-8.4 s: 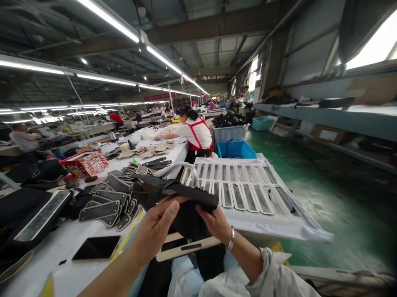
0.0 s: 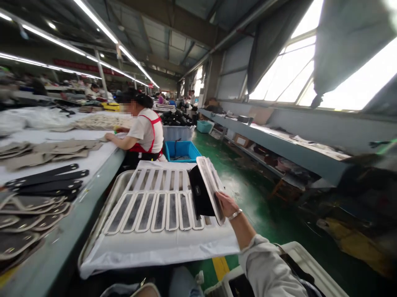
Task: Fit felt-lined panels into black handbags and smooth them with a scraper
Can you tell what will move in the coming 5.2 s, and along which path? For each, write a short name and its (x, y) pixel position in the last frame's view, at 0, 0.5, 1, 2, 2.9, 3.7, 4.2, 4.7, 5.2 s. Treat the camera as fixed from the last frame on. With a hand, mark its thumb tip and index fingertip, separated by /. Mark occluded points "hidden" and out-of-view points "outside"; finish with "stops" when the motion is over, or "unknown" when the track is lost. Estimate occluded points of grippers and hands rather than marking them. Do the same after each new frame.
felt-lined cream panel with black insert: (208, 190) outside outside outside outside outside outside outside outside
right hand: (215, 192)/(212, 194) (125, 284)/(114, 272) outside/(91, 265) outside/(85, 293) outside outside outside outside outside/(109, 284)

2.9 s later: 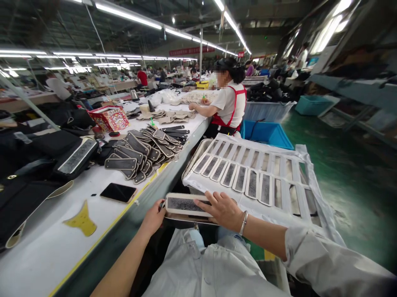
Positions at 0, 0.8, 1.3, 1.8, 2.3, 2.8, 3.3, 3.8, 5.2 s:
black handbag with cream lining: (189, 223) (188, 222) (193, 222) (190, 222) (195, 211) (196, 216) (194, 216) (197, 218) (207, 218)
felt-lined cream panel with black insert: (188, 205) (186, 209) (191, 208) (189, 208) (200, 207) (205, 208) (202, 209) (204, 208) (212, 210)
left hand: (166, 207)/(166, 201) (162, 208)/(170, 205) (164, 207)/(170, 207) (169, 205)/(174, 205) (206, 211)/(199, 215) (216, 209)/(207, 214) (214, 210)/(206, 208) (210, 214)/(227, 210) unknown
right hand: (209, 216)/(195, 199) (205, 220)/(193, 204) (202, 222)/(192, 202) (204, 222)/(195, 203) (217, 196)/(212, 183) (223, 218)/(228, 209) (227, 225)/(227, 214) (235, 210)/(231, 214) (234, 214)/(226, 205)

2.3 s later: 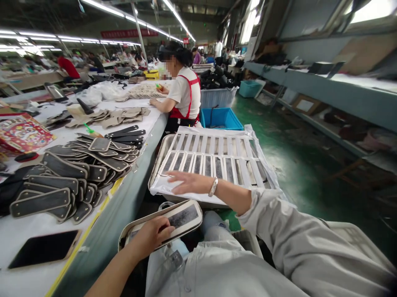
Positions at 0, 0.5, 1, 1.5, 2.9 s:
black handbag with cream lining: (161, 233) (164, 237) (163, 237) (166, 238) (177, 235)
felt-lined cream panel with black insert: (166, 225) (172, 224) (170, 225) (171, 224) (180, 224)
left hand: (173, 228)/(167, 235) (185, 220)/(177, 228) (183, 221)/(176, 220) (179, 227)/(195, 216) unknown
right hand: (179, 210)/(173, 194) (193, 230)/(198, 213) (199, 233)/(197, 219) (204, 212)/(201, 217) (203, 219)/(194, 210)

